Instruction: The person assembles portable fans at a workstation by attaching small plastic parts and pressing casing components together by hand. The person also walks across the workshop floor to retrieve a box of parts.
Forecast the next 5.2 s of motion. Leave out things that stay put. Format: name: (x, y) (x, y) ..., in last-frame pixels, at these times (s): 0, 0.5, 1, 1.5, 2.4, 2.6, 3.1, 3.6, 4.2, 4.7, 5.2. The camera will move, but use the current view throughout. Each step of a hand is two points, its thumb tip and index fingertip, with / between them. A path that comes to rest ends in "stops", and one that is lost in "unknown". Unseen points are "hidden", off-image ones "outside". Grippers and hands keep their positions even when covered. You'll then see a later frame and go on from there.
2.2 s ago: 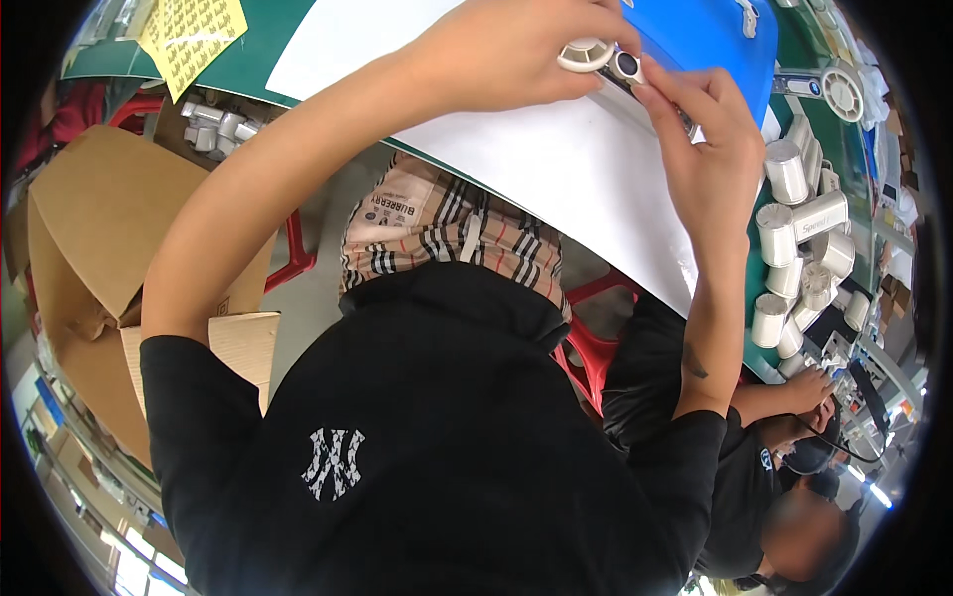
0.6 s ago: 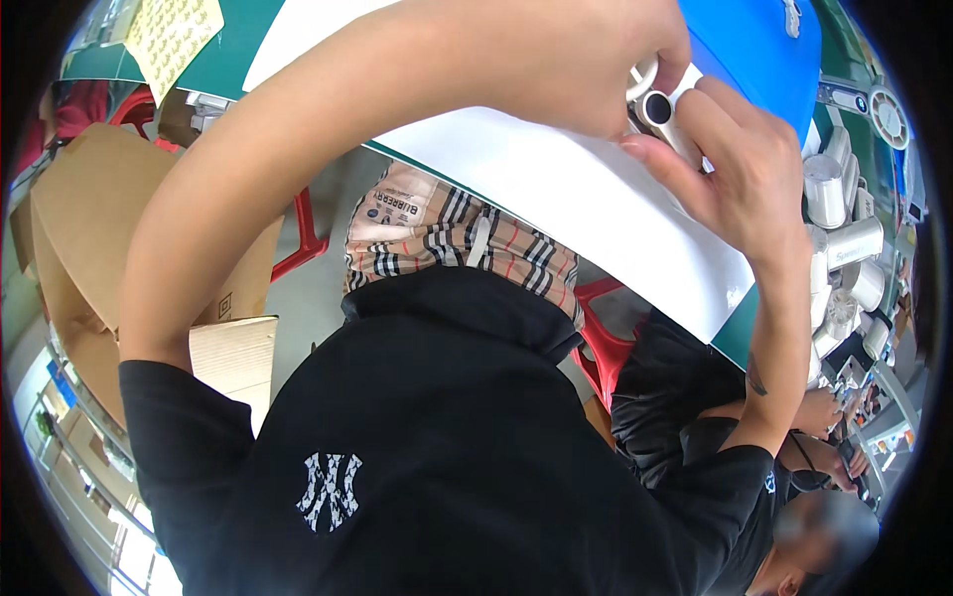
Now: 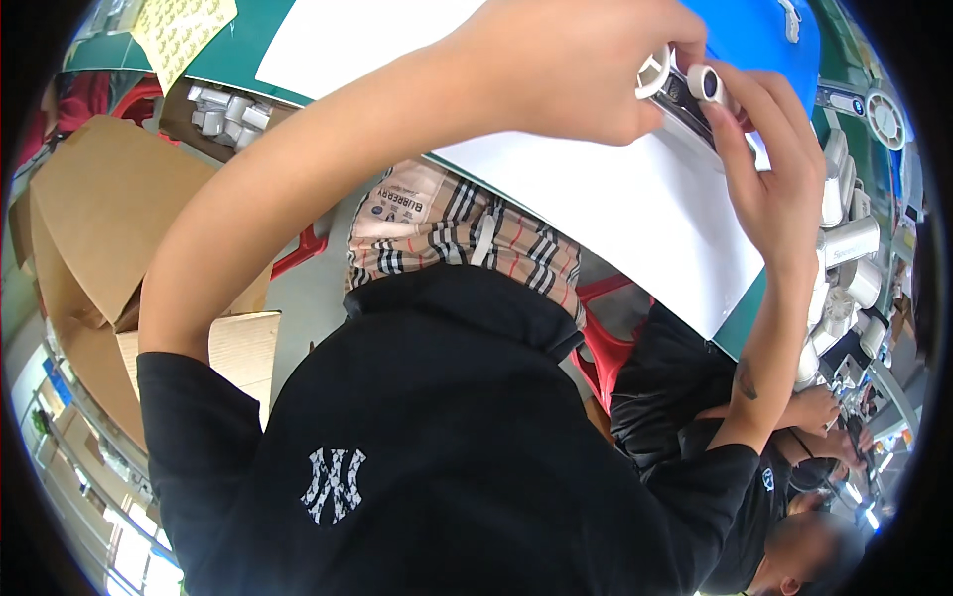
white handheld fan: (679, 95) (690, 94) (688, 94) (685, 89) (669, 113) (673, 107) (674, 117) (694, 106) (654, 120) (692, 144) (694, 141)
left hand: (637, 91)/(658, 65) (666, 86)/(688, 55) (665, 87)/(683, 61) (665, 81)/(701, 60) (647, 122)/(673, 80) (657, 120)/(677, 71) (642, 97)/(675, 66) (641, 122)/(662, 62) (673, 148)/(690, 34) (677, 156)/(691, 87) (665, 147)/(694, 94)
right hand: (702, 113)/(706, 83) (716, 125)/(725, 97) (711, 129)/(718, 103) (724, 109)/(722, 85) (654, 137)/(677, 81) (655, 132)/(681, 71) (650, 136)/(678, 73) (679, 129)/(715, 66) (663, 153)/(685, 90) (694, 171)/(707, 113) (694, 161)/(711, 109)

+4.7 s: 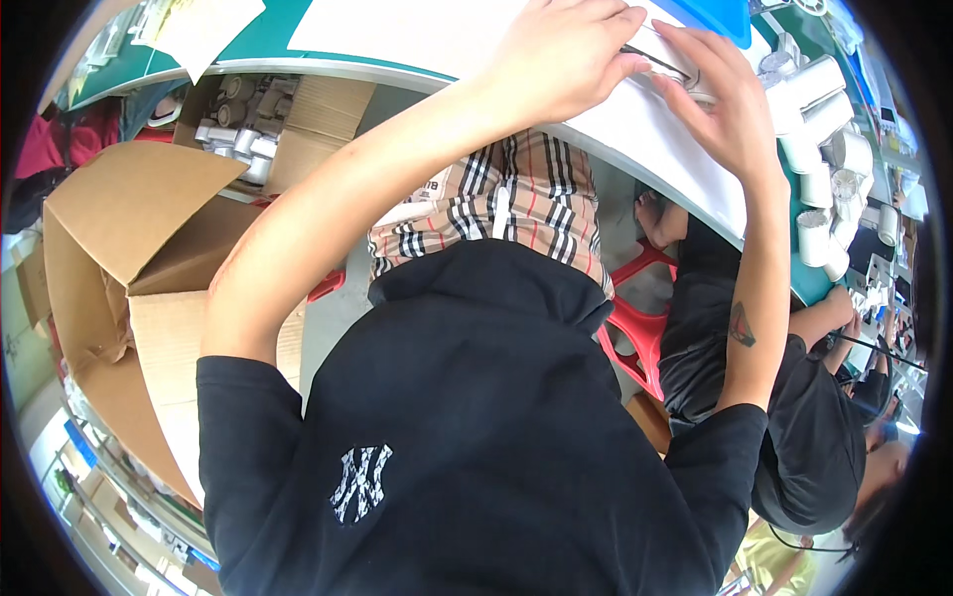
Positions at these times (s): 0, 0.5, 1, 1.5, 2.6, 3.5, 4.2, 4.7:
white handheld fan: (652, 54) (649, 51) (629, 40) (677, 39) outside outside outside outside
small white plastic button panel: hidden hidden hidden (697, 23) outside outside outside hidden
left hand: (642, 62)/(634, 11) (631, 61)/(638, 15) (616, 51)/(626, 7) (660, 68)/outside outside outside outside unknown
right hand: (664, 78)/(654, 27) (662, 73)/(657, 27) (651, 69)/(648, 22) (712, 30)/outside (660, 43)/outside (666, 32)/outside (692, 13)/outside unknown

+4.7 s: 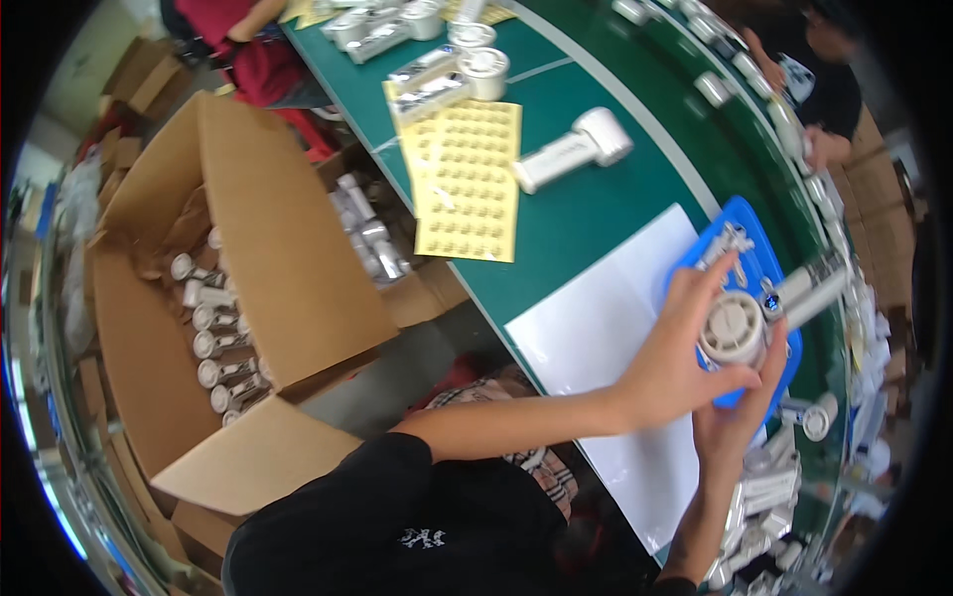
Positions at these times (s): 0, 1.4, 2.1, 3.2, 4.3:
white handheld fan: (765, 308) hidden (787, 199) stops
white handheld fan: (573, 150) (556, 153) (581, 176) (839, 229) (852, 208)
left hand: (741, 385)/(727, 254) (677, 241)/(656, 247) (671, 248)/(651, 254) (661, 253)/(636, 258) (641, 258)/(614, 263)
right hand: (703, 365)/(778, 319) (606, 126)/(608, 95) (630, 195)/(617, 132) (851, 241)/(841, 248) (867, 230)/(862, 225)

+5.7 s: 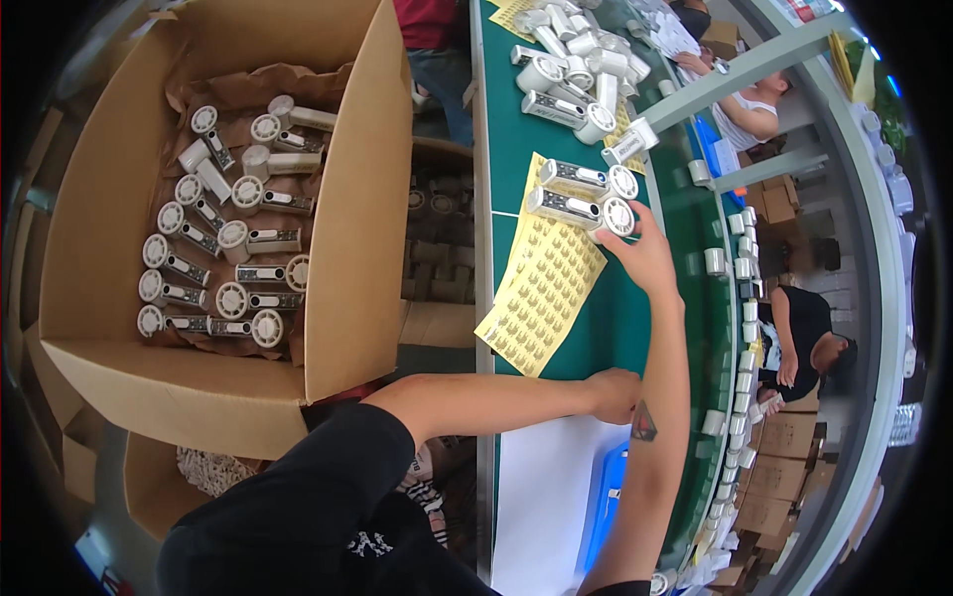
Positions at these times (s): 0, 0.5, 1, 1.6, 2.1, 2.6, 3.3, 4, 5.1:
left hand: (639, 421)/(644, 408) (643, 414)/(643, 405) (636, 409)/(632, 403) (634, 353)/(616, 340) (626, 349)/(608, 338) (627, 359)/(611, 348) (617, 346)/(597, 336) (608, 462)/(607, 447) outside
right hand: (601, 237)/(632, 205) (615, 245)/(653, 209) (622, 485)/(650, 443) outside outside outside outside (271, 538)/(262, 532) (150, 479)/(155, 481)

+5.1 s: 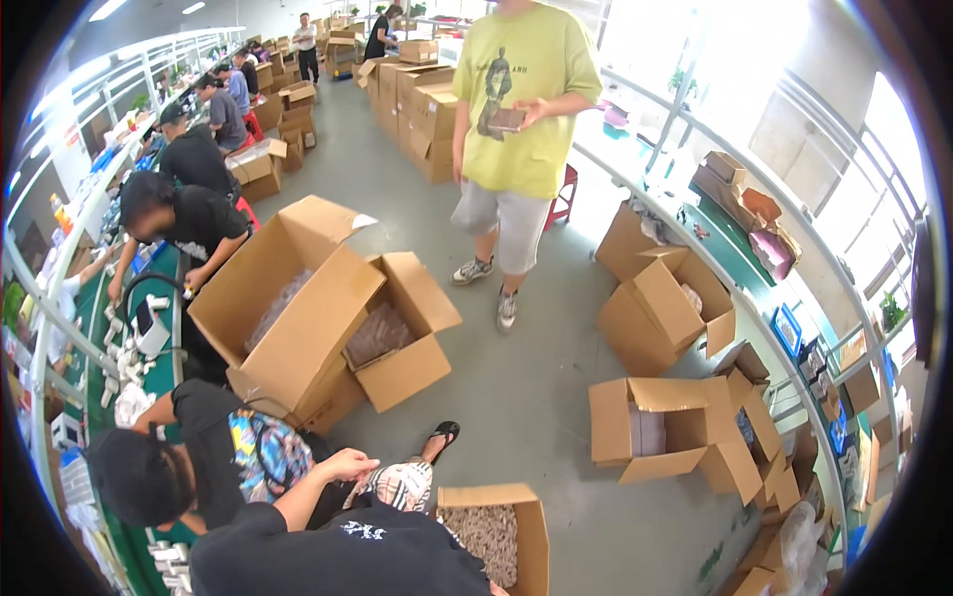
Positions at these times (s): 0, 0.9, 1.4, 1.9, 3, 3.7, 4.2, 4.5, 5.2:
left hand: (377, 463)/(366, 476) (611, 362)/(602, 361) (648, 453)/(645, 451) (773, 531)/(771, 527) unknown
right hand: (536, 551)/(530, 560) (467, 553)/(460, 547) (726, 583)/(714, 586) outside unknown

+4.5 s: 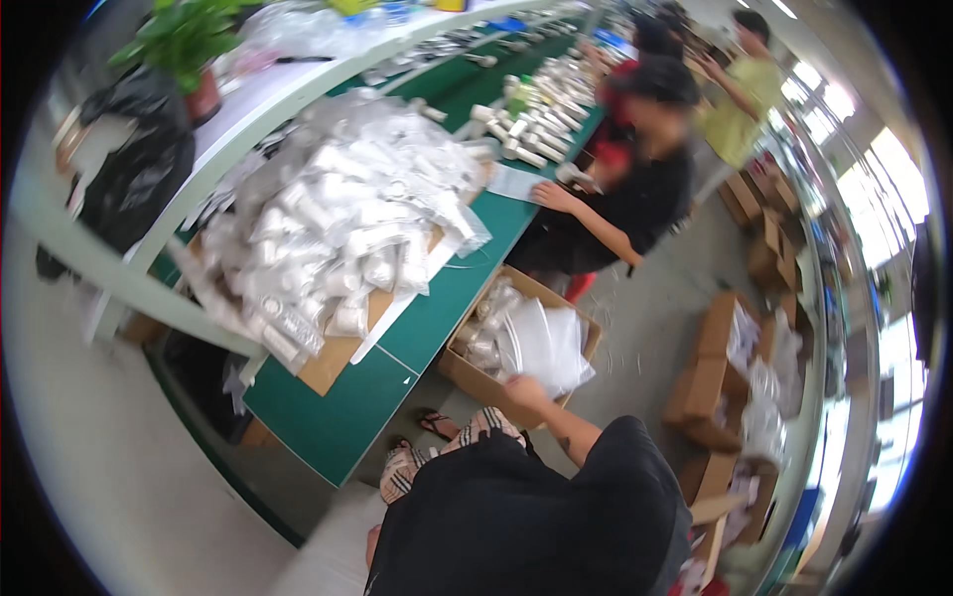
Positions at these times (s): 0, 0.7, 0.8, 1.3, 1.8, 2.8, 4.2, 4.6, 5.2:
left hand: (351, 464)/(357, 476) (417, 440)/(404, 446) (437, 437)/(422, 441) (566, 384)/(549, 403) (613, 340)/(604, 354) (669, 279)/(665, 292) (735, 192)/(731, 194) (734, 165)/(729, 167) (715, 146)/(713, 151)
right hand: (507, 386)/(509, 387) (521, 476)/(521, 481) (533, 486)/(533, 490) (588, 480)/(582, 483) (667, 434)/(664, 437) (749, 275)/(747, 279) (752, 215)/(749, 223) (752, 191)/(752, 195) (753, 140)/(752, 142)

